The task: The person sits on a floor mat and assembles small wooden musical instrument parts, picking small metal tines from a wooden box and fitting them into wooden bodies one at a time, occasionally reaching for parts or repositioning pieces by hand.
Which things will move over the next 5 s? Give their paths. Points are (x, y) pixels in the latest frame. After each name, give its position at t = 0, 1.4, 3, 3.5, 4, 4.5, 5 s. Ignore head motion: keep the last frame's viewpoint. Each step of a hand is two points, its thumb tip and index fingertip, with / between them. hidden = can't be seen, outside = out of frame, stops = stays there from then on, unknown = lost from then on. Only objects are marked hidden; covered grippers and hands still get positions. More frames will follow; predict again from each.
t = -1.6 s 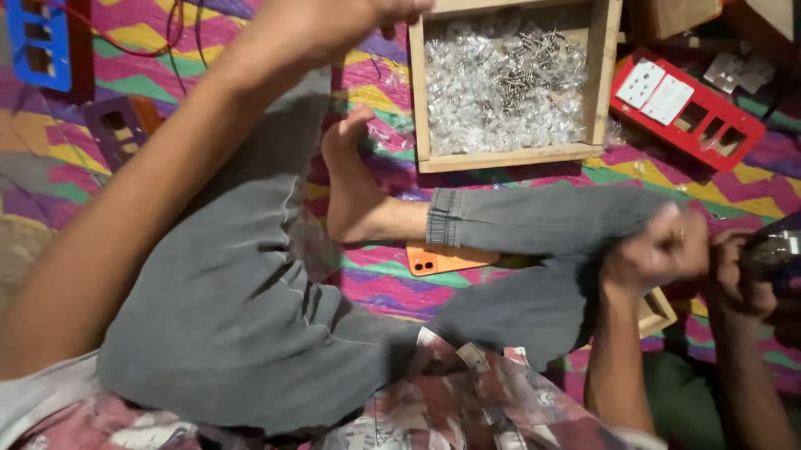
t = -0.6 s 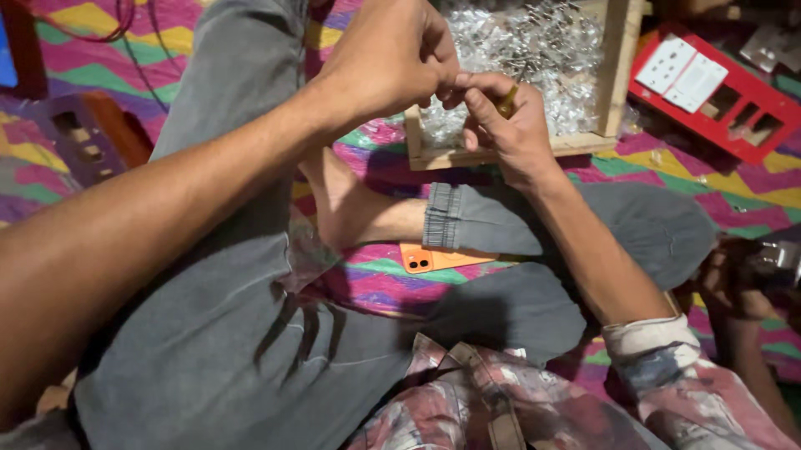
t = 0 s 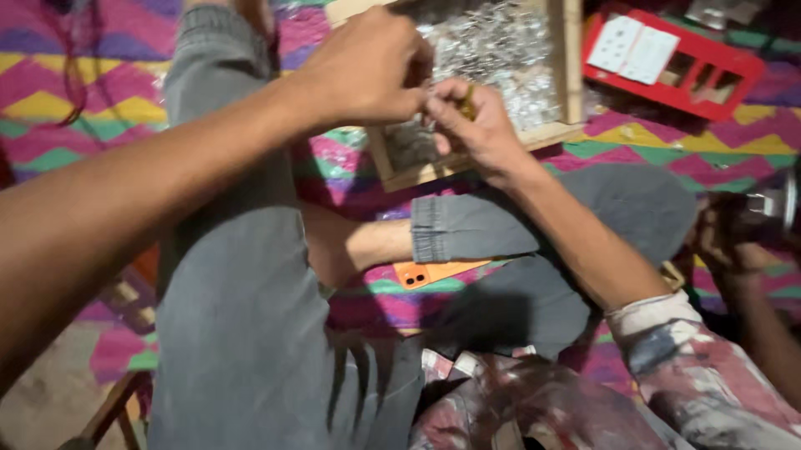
small yellow screwdriver: (467, 105) (464, 68) (480, 48) (481, 36) (453, 64) hidden hidden
left hand: (416, 95)/(411, 83) (456, 81)/(431, 44) unknown
right hand: (432, 103)/(427, 105) (441, 77)/(440, 79) (446, 46)/(447, 42) (453, 24)/(445, 31) (449, 36)/(431, 15) (438, 55)/(416, 45) (452, 31)/(456, 30)

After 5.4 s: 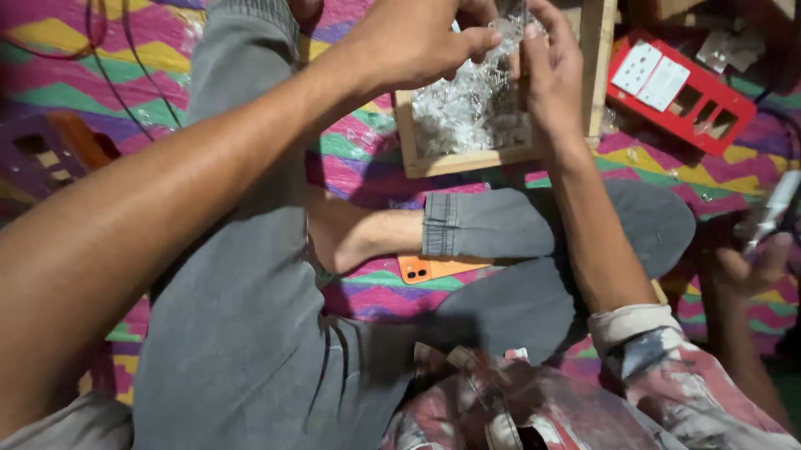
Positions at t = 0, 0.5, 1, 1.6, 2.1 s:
left hand: (496, 40)/(481, 47) (424, 98)/(416, 91) (445, 210)/(443, 199) (435, 207)/(440, 198) (440, 211)/(440, 209)
right hand: (528, 29)/(524, 7) (529, 34)/(517, 50) (489, 176)/(460, 175) (448, 192)/(452, 192) (452, 208)/(454, 209)

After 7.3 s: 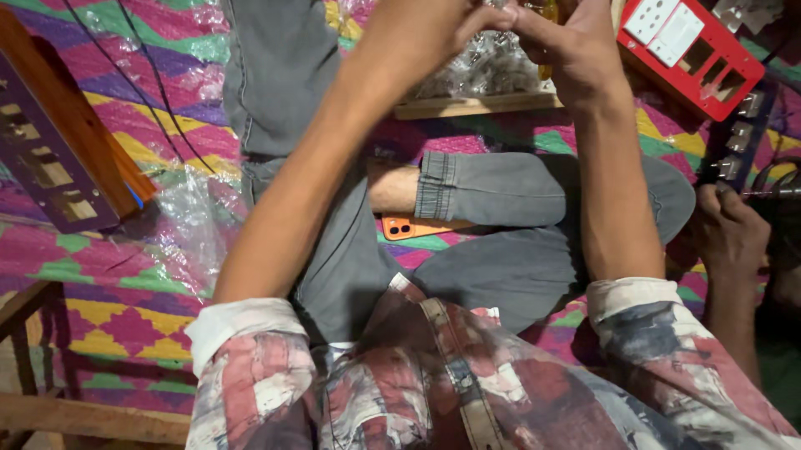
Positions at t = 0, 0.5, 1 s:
right hand: (513, 16)/(525, 6) (494, 43)/(506, 17) (516, 3)/outside

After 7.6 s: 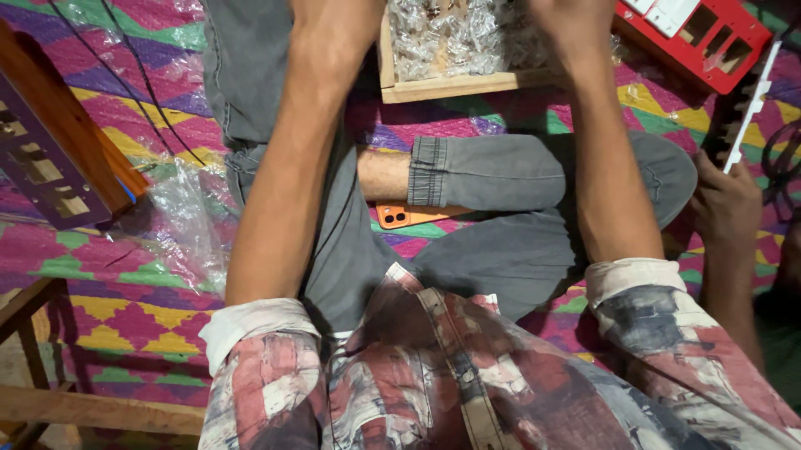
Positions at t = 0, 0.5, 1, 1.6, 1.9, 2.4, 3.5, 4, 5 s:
small yellow screwdriver: hidden hidden hidden (548, 34) (501, 108) (482, 110) (359, 390) (416, 266) (518, 44)

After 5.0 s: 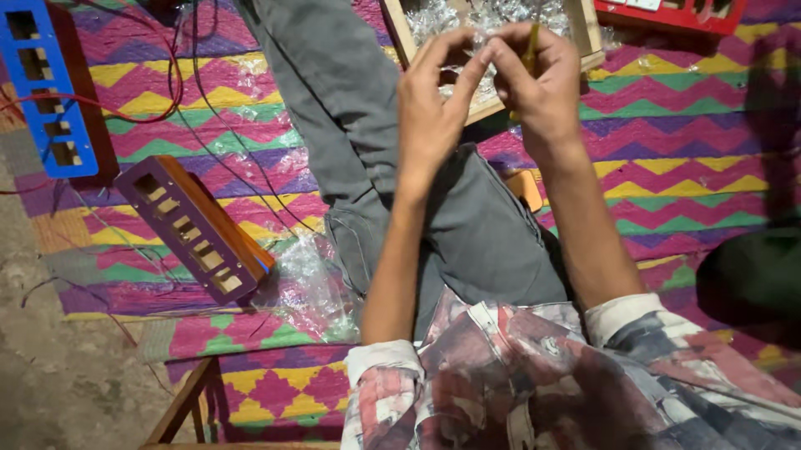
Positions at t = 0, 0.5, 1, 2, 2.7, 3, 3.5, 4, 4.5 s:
small yellow screwdriver: (529, 58) (498, 89) (497, 103) (556, 120) (525, 107) (519, 97) (521, 75) (501, 68) (506, 78)
small clear plastic part: (481, 41) (479, 56) (482, 76) (477, 79) (485, 88) hidden hidden hidden hidden
left hand: (481, 52)/(467, 34) (469, 63)/(463, 51) (460, 93)/(472, 63) (466, 86)/(472, 71) (480, 98)/(473, 87) (486, 90)/(476, 76) (482, 66)/(476, 60) (485, 63)/(469, 54) (485, 78)/(472, 64)
right hand: (495, 45)/(495, 40) (501, 86)/(494, 57) (493, 93)/(487, 83) (531, 116)/(527, 105) (493, 100)/(492, 87) (501, 82)/(491, 80) (493, 66)/(487, 65) (489, 54)/(474, 50) (487, 64)/(477, 59)

